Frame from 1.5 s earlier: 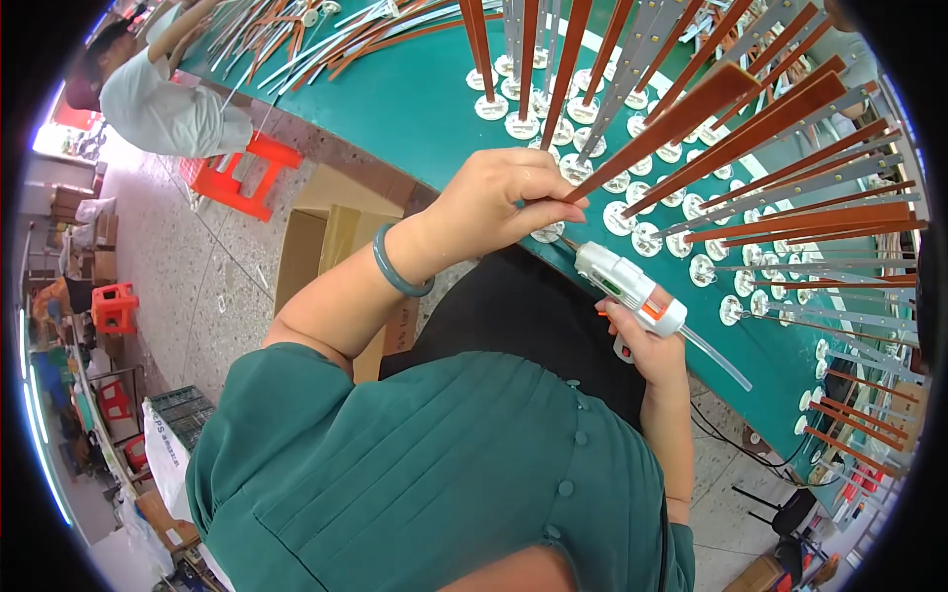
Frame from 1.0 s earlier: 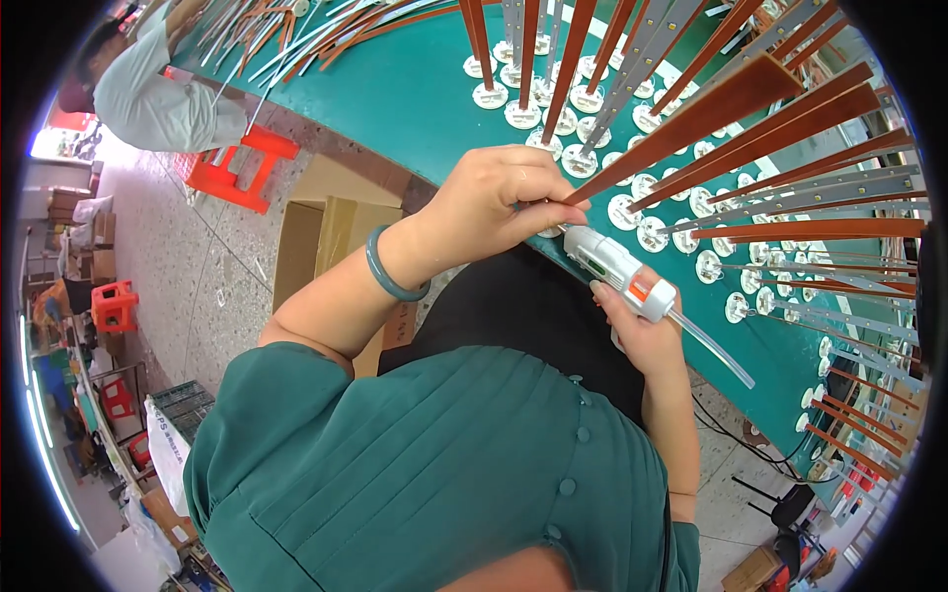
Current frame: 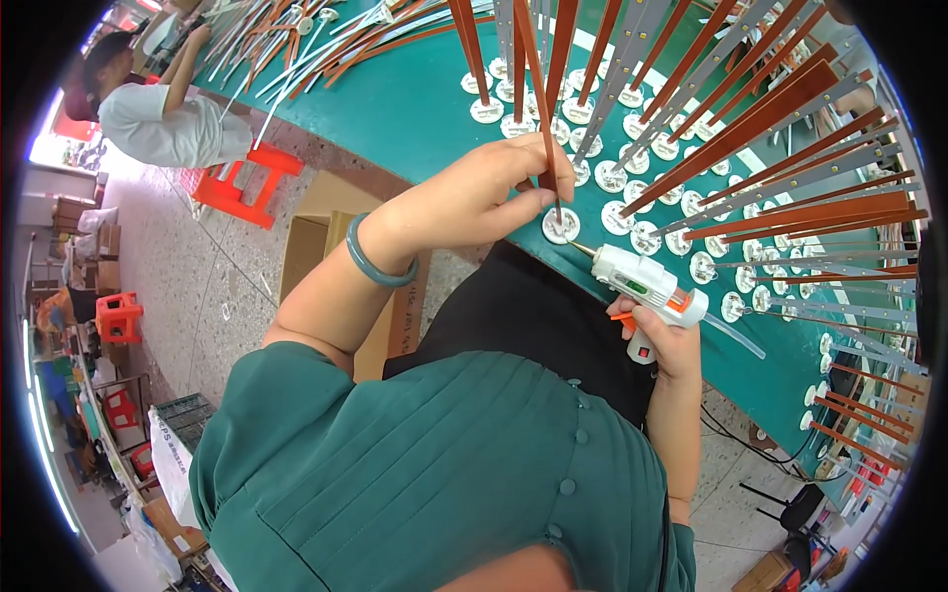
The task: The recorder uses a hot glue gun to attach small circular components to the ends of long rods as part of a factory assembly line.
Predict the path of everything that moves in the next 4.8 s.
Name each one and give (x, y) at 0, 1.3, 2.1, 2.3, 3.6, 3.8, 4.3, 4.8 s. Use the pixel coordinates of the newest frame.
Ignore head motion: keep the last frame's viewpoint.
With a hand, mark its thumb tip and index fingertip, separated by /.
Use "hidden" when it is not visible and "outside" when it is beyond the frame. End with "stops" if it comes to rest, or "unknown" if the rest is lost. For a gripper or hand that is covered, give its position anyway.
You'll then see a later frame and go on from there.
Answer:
white hot glue gun: (647, 286) (620, 283) (651, 288) (655, 291) (660, 295) (657, 292) (654, 297) (618, 285)
brown LED rod with round white base: (539, 101) (655, 132) outside hidden hidden hidden hidden hidden
brown LED rod with round white base: hidden hidden hidden hidden (205, 77) (392, 238) (528, 82) (613, 118)
left hand: (553, 197)/(565, 197) (564, 226)/(574, 220) (442, 13)/(443, 5) (481, 9)/outside (252, 70)/(271, 33) (414, 157)/(440, 131) (535, 179)/(549, 173) (550, 221)/(552, 212)
right hand: (632, 309)/(625, 287) (595, 299)/(603, 284) (636, 310)/(632, 293) (639, 313)/(633, 296) (644, 323)/(636, 297) (639, 320)/(633, 293) (636, 320)/(631, 296) (597, 305)/(602, 284)

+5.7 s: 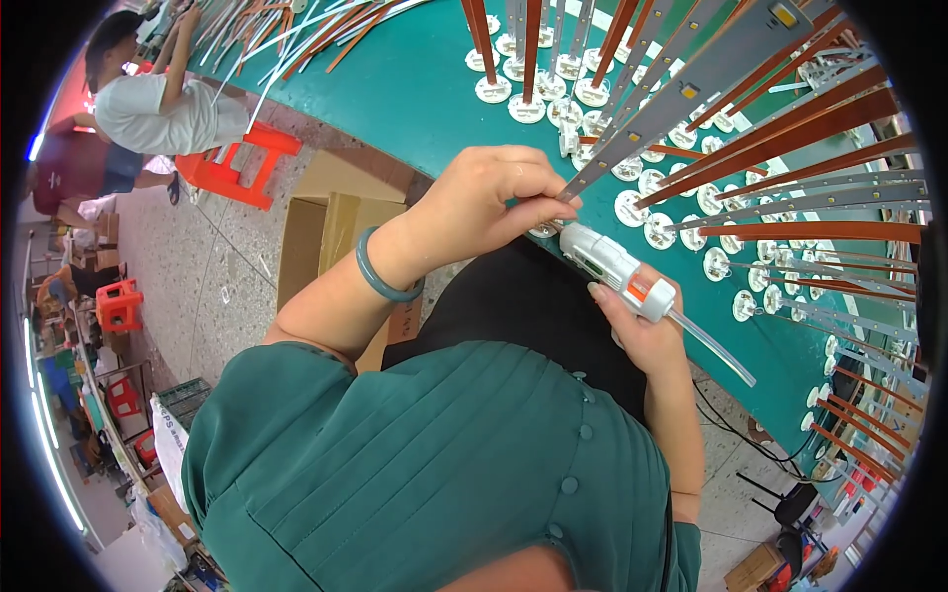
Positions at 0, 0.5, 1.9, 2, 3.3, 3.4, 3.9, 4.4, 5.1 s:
white hot glue gun: (616, 272) (618, 271) (634, 280) (636, 280) (649, 278) (661, 290) (675, 292) stops
brown LED rod with round white base: (667, 107) (658, 113) (560, 83) (563, 84) (548, 64) (415, 37) outside (433, 14) (433, 14)
left hand: (565, 212)/(567, 204) (532, 211)/(561, 198) (552, 205)/(572, 201) (555, 206)/(574, 201) (528, 196)/(549, 185) (478, 136)/(495, 122) (451, 20)/(455, 9) (389, 6)/(386, 1) (283, 30)/outside
right hand: (593, 292)/(604, 285) (594, 290)/(602, 280) (615, 302)/(618, 276) (614, 302)/(617, 275) (623, 300)/(626, 285) (637, 312)/(637, 293) (654, 316)/(651, 294) (661, 317)/(656, 295) (655, 326)/(650, 296)

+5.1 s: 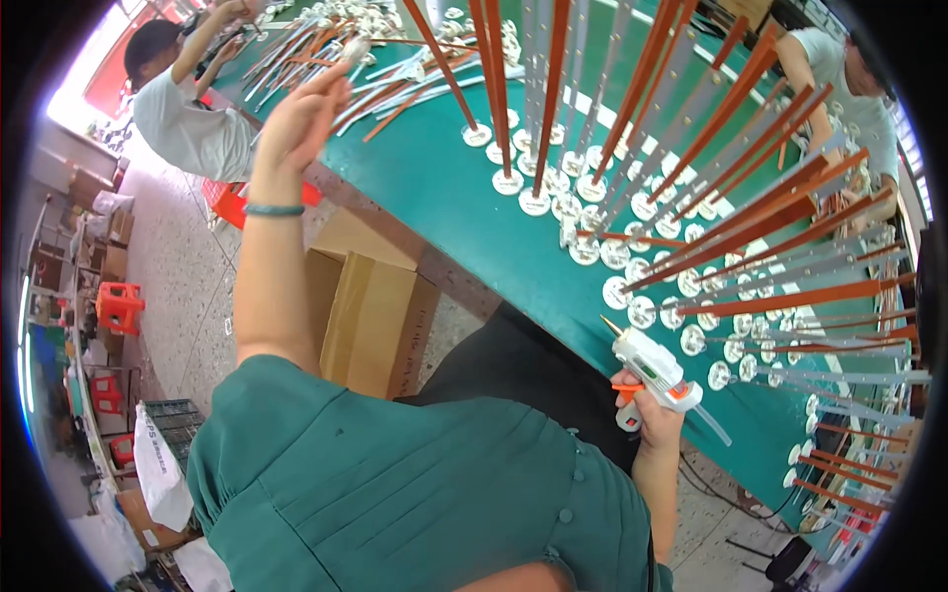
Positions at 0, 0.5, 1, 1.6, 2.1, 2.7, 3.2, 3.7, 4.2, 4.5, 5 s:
white hot glue gun: (655, 369) (654, 369) (608, 355) (606, 347) (602, 341) (600, 342) (602, 346) (614, 351) (602, 341) (603, 340) (642, 348)
brown LED rod with round white base: (304, 96) (507, 183) (612, 211) (622, 252) (631, 204) (653, 224) (641, 210) (632, 205) (591, 197) (591, 197) (448, 137)
left hand: (336, 96)/(348, 66) (530, 231)/(529, 227) (553, 292)/(552, 284) (549, 289)/(554, 280) (545, 293)/(547, 288) (552, 297)/(545, 285) (548, 293)/(547, 286) (553, 286)/(568, 278) (540, 288)/(558, 285) (539, 288)/(557, 285) (488, 200)/(497, 189)
right hand: (634, 393)/(632, 368) (632, 394)/(629, 370) (586, 375)/(592, 363) (582, 365)/(589, 351) (577, 358)/(586, 353) (575, 358)/(588, 356) (577, 359)/(589, 355) (592, 370)/(597, 348) (578, 356)/(589, 357) (579, 355)/(587, 353) (621, 367)/(617, 356)

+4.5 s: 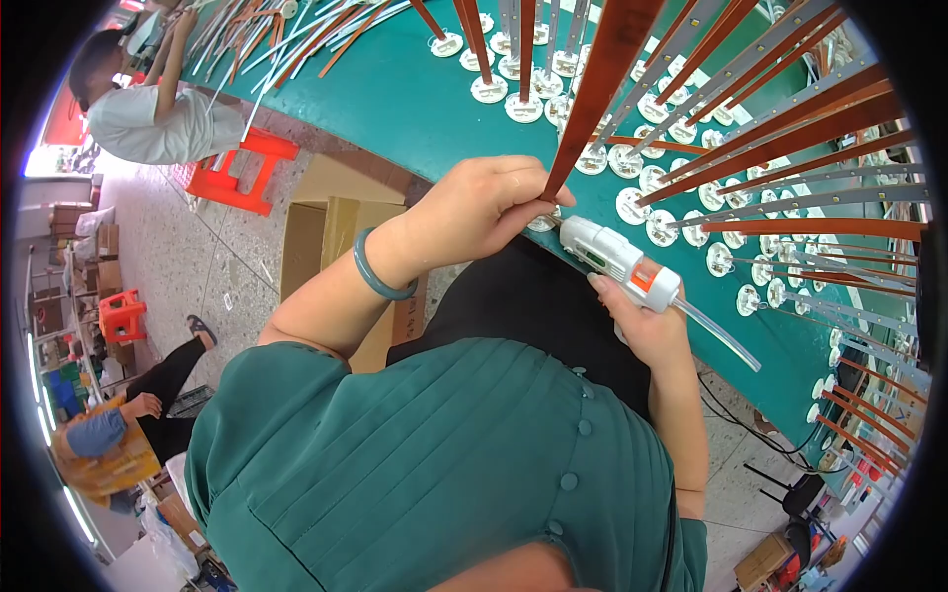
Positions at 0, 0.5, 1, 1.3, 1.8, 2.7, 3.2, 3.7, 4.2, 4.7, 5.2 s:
white hot glue gun: (621, 263) (665, 271) (670, 280) (673, 280) (672, 279) (668, 281) (642, 265) (634, 251) (643, 256) (646, 265) (636, 253)
brown LED rod with round white base: (597, 89) (396, 37) outside (413, 5) stops
brown LED rod with round white base: hidden hidden hidden hidden hidden (361, 46) (637, 71) (656, 79) (610, 66) (674, 112) (682, 92)
left hand: (540, 208)/(561, 202) (464, 111)/(474, 97) (447, 65)/(451, 41) (349, 34)/(360, 9) (301, 22)/(303, 21) (434, 127)/(451, 119) (576, 194)/(576, 183) (576, 195)/(571, 185) (570, 188)/(570, 183) (563, 199)/(582, 191) (562, 197)/(578, 194)
right hand: (594, 282)/(602, 279) (643, 294)/(637, 281) (652, 307)/(645, 287) (655, 309)/(648, 274) (658, 308)/(648, 286) (651, 310)/(643, 285) (619, 287)/(621, 261) (611, 267)/(614, 251) (620, 274)/(619, 264) (624, 283)/(623, 263) (612, 271)/(612, 261)

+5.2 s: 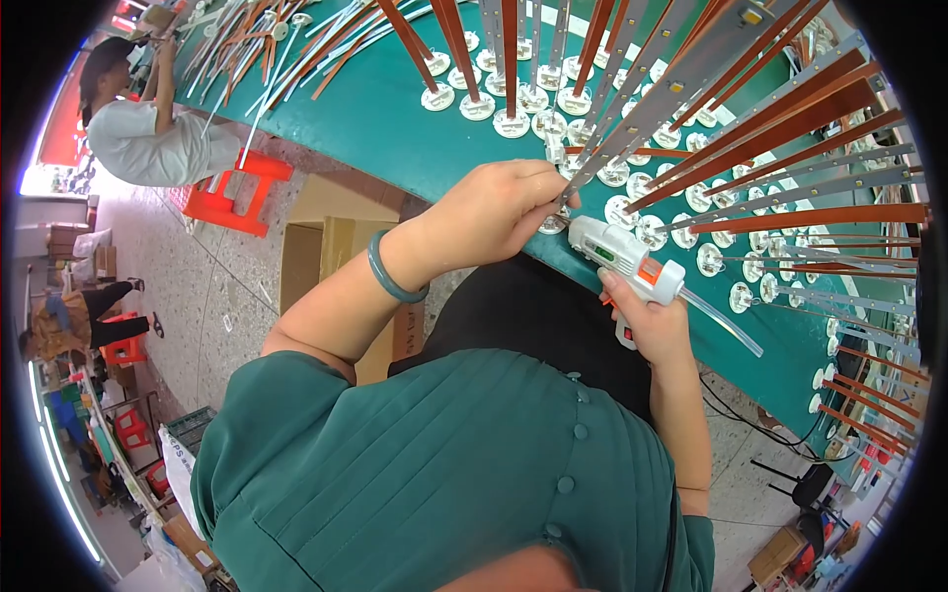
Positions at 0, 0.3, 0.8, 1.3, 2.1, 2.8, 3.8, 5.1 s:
white hot glue gun: (627, 259) (630, 258) (657, 271) (666, 278) (686, 274) (674, 285) (621, 258) (630, 262)
brown LED rod with round white base: (659, 101) (659, 97) (447, 59) (446, 20) (459, 52) stops
brown LED rod with round white base: hidden hidden hidden hidden hidden (233, 115) (612, 85) (552, 81)
left hand: (552, 208)/(567, 204) (552, 209)/(567, 204) (478, 139)/(493, 127) (464, 122)/(472, 95) outside (248, 92)/(253, 83) (556, 198)/(560, 191) (545, 194)/(564, 181)
right hand: (604, 277)/(604, 268) (608, 277)/(607, 270) (638, 291)/(629, 280) (650, 303)/(641, 281) (677, 295)/(662, 285) (666, 309)/(648, 292) (599, 281)/(602, 259) (611, 288)/(609, 262)

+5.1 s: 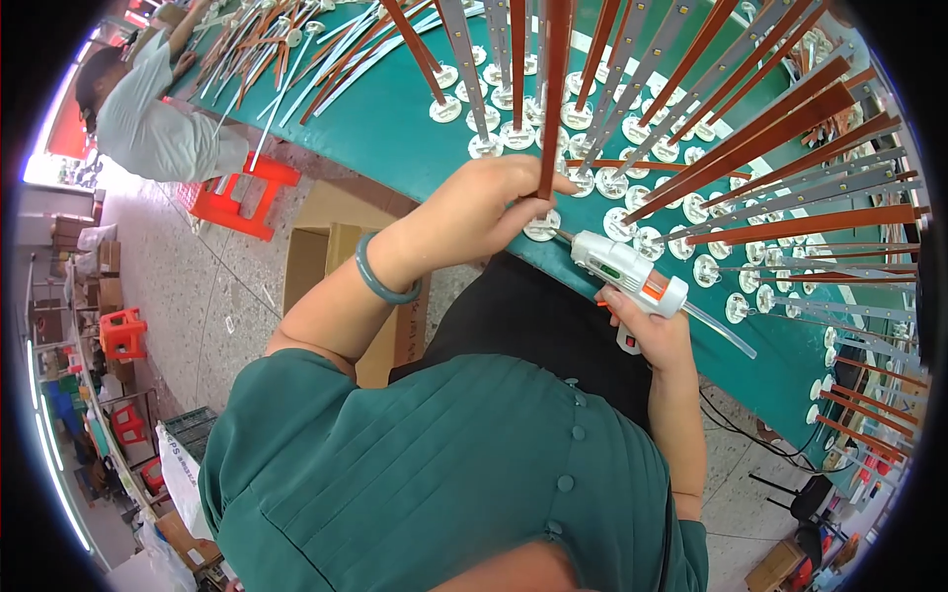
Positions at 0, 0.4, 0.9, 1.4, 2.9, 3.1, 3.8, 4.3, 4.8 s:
white hot glue gun: (628, 272) (616, 268) (616, 266) (650, 277) (659, 284) (657, 286) (644, 288) (618, 279) (616, 273)
brown LED rod with round white base: (554, 96) (627, 110) (616, 100) (373, 69) (423, 74) stops
brown LED rod with round white base: hidden hidden hidden hidden (257, 74) (243, 120) (544, 96) (664, 125) (661, 123)
left hand: (546, 205)/(565, 192) (548, 217)/(570, 204) (548, 216)/(563, 207) (442, 140)/(452, 126) (256, 47)/(266, 24) (250, 118)/(253, 114) (530, 224)/(529, 209) (554, 225)/(552, 214) (557, 227)/(546, 215)
right hand: (609, 297)/(607, 272) (594, 289)/(597, 268) (593, 285)/(598, 264) (632, 302)/(624, 286) (648, 312)/(637, 288) (642, 314)/(633, 286) (628, 316)/(621, 292) (596, 303)/(600, 288) (592, 294)/(598, 280)

